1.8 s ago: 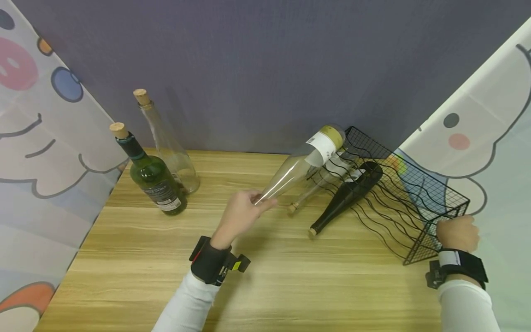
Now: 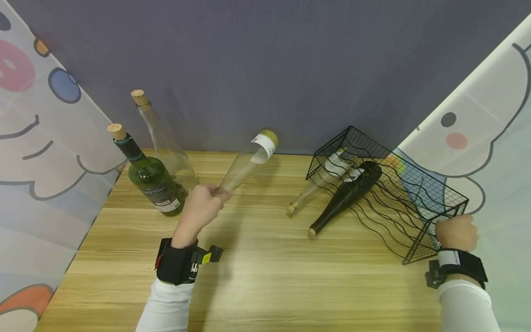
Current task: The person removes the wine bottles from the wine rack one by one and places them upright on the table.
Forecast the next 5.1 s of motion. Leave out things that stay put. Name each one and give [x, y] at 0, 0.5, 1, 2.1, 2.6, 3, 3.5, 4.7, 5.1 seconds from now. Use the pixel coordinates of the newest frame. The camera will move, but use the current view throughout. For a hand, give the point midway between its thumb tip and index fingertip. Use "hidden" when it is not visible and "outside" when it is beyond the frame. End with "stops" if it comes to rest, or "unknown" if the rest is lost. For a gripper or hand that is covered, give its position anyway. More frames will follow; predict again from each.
clear corked bottle with narrow white label: [245, 165] [245, 170] [244, 177] [239, 169] [240, 173] [244, 176] [247, 176] [258, 172] [257, 168]
left hand: [227, 196] [226, 199] [225, 206] [208, 174] [200, 170] [210, 175] [219, 179] [268, 202] [271, 195]

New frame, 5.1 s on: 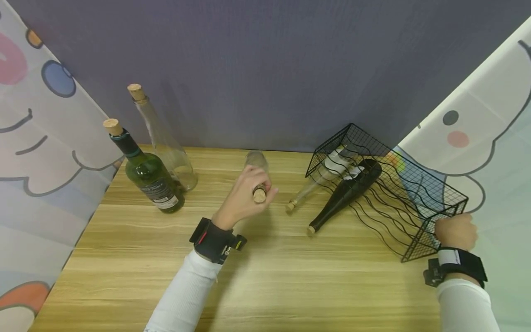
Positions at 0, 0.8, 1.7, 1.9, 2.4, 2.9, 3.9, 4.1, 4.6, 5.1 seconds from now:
clear corked bottle with narrow white label: [257, 166] [250, 176] [248, 182] [245, 187] [245, 189] [245, 192] [246, 196] [246, 196] [245, 196] [241, 196]
left hand: [271, 193] [256, 166] [252, 153] [247, 154] [247, 155] [245, 155] [249, 161] [248, 161] [246, 161] [241, 161]

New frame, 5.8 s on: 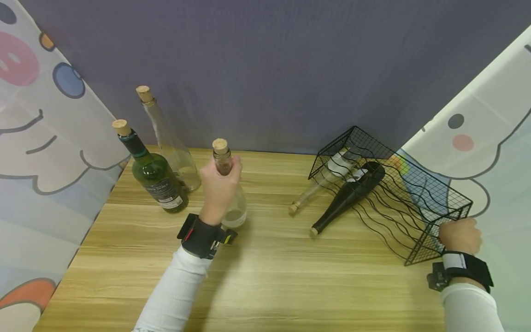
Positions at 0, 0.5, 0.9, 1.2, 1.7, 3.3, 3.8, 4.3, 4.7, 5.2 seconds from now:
clear corked bottle with narrow white label: [235, 196] [225, 195] [216, 194] [205, 193] [186, 193] [169, 191] [165, 187] stops
left hand: [232, 162] [220, 163] [209, 162] [194, 160] [171, 159] [152, 144] [107, 108] [177, 99] [241, 118] [282, 134]

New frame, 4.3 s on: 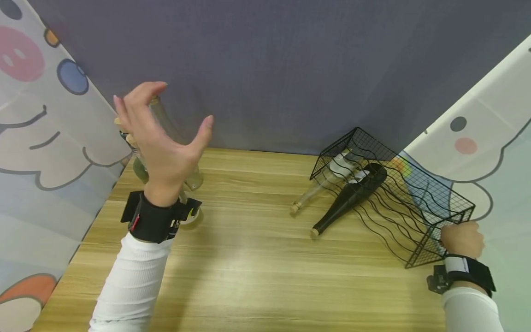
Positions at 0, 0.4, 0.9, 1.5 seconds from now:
left hand: [182, 96] [244, 117] [286, 134] [313, 175]

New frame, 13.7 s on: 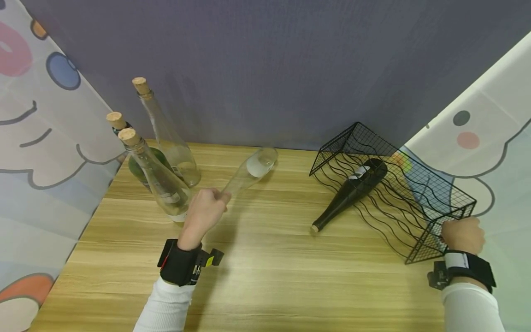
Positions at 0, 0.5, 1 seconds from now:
left hand: [225, 200] [216, 182] [212, 174]

